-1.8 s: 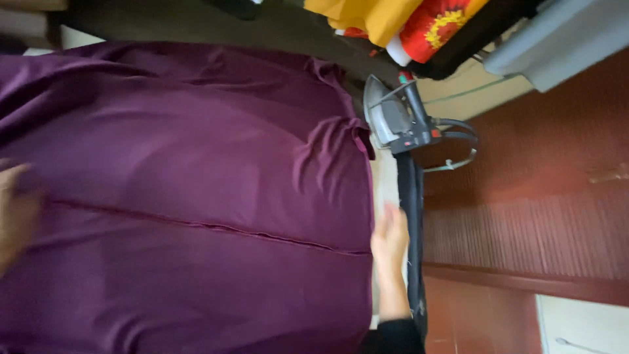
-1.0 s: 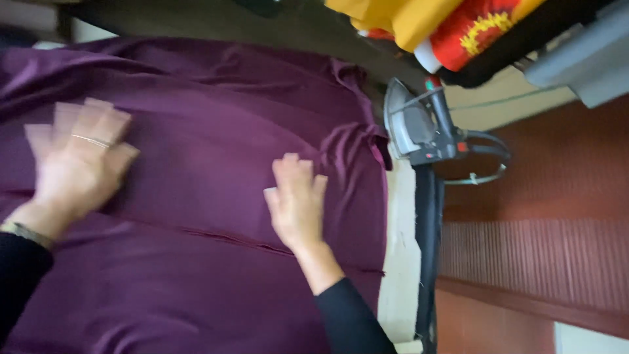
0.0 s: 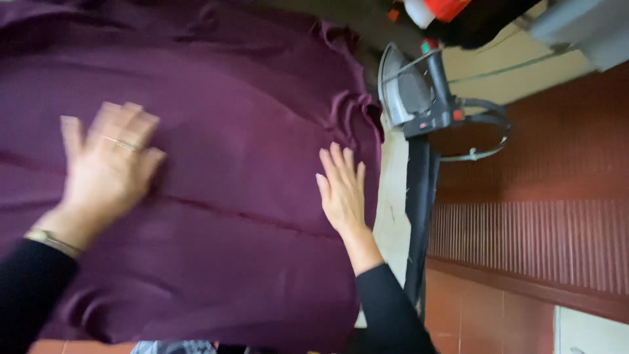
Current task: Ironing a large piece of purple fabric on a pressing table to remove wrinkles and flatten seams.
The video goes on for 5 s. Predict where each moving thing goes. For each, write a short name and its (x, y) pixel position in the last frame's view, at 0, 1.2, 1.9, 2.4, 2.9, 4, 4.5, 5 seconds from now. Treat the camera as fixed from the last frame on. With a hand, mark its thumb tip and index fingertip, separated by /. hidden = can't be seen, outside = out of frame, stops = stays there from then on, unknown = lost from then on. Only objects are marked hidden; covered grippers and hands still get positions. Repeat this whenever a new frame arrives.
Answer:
steam iron with red knob: (415, 92) (415, 96) (323, 181) (352, 172) (362, 175) (436, 225) (438, 262) (409, 280)
right hand: (328, 175)/(331, 152) (421, 57)/(422, 78) (318, 177)/(343, 179) (346, 160)/(370, 173) (361, 159)/(387, 181) (443, 192)/(458, 225) (455, 244)/(470, 277) (425, 276)/(449, 298)

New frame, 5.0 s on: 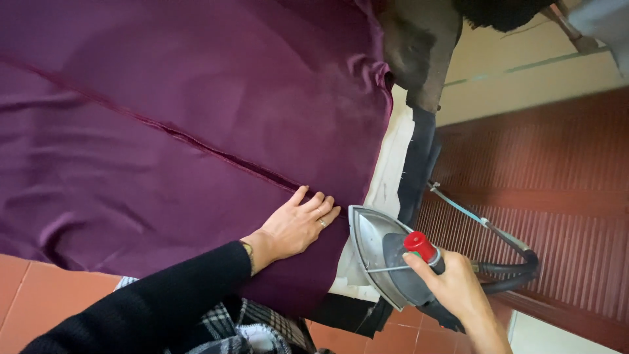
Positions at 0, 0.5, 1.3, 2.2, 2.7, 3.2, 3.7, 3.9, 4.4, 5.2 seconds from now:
large purple fabric: (182, 123) (182, 123) (182, 123) (182, 123) (115, 93) (68, 74) outside outside outside (48, 82)
steam iron with red knob: (393, 258) (409, 272) (366, 249) (274, 201) (223, 189) (172, 161) (146, 150) (121, 141) (10, 96) (163, 157)
left hand: (322, 228)/(340, 207) (328, 230)/(350, 211) (259, 209)/(273, 180) (130, 145)/(126, 106) outside outside outside outside outside outside
right hand: (409, 256)/(429, 280) (421, 267)/(437, 293) (375, 245)/(395, 266) (277, 192)/(314, 211) (222, 177)/(262, 200) (167, 148)/(216, 172) (139, 138)/(190, 156) (113, 128)/(171, 147) outside/(64, 98) (151, 146)/(203, 165)

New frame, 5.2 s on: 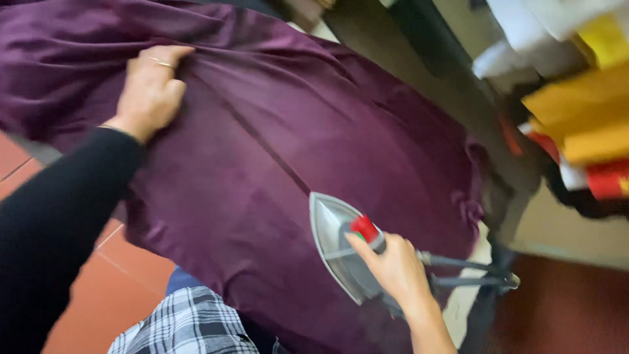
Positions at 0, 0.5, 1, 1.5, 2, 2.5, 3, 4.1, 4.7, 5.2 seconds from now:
large purple fabric: (265, 157) (298, 183) (298, 183) (298, 183) (298, 183) (298, 183) (298, 183) (286, 178) (273, 173) (337, 137)
steam iron with red knob: (349, 246) (468, 342) (501, 290) (507, 300) (433, 251) (430, 246) (501, 308) (497, 237) (513, 242) (513, 242)
right hand: (350, 238)/(373, 259) (485, 323)/outside (529, 267)/(521, 280) (542, 271)/(524, 295) (431, 232)/(452, 254) (428, 233)/(449, 257) (534, 290)/(521, 301) (522, 222)/(528, 230) (454, 236)/(458, 240) (541, 160)/(560, 150)

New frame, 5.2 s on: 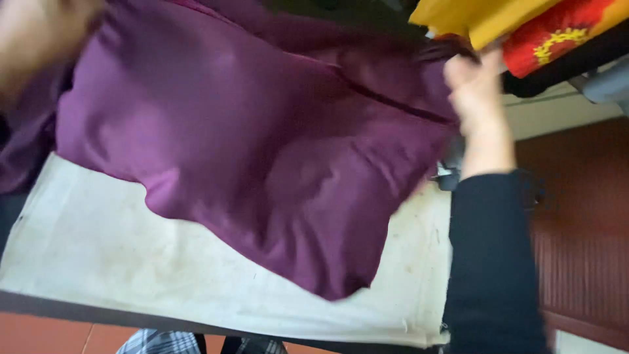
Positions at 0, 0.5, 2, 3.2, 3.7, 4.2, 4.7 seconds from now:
large purple fabric: (251, 123) (229, 128) (218, 160) (233, 173) stops
steam iron with red knob: (450, 169) (450, 169) (450, 169) (450, 169) (450, 169) (462, 151) (385, 186)
left hand: (101, 13)/(102, 12) (79, 158)/(89, 129) (7, 219)/(26, 194) (147, 189)/(147, 152) unknown
right hand: (454, 63)/(470, 43) (366, 271)/(373, 282) (430, 285)/(427, 278) (395, 206)/(403, 189) (480, 145)/(495, 139) (483, 111)/(479, 138) (392, 173)/(420, 193)

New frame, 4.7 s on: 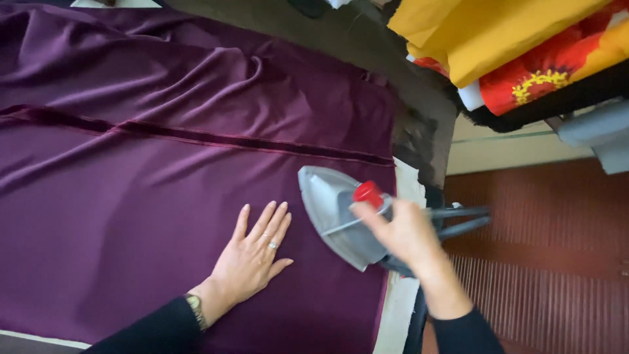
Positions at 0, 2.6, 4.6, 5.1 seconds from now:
steam iron with red knob: (349, 218) (384, 332) (441, 231) (435, 165)
left hand: (291, 262)/(290, 215) (3, 203)/(7, 173) unknown
right hand: (356, 206)/(385, 231) (398, 305)/(406, 333) (458, 198)/(452, 214) (453, 130)/(454, 143)

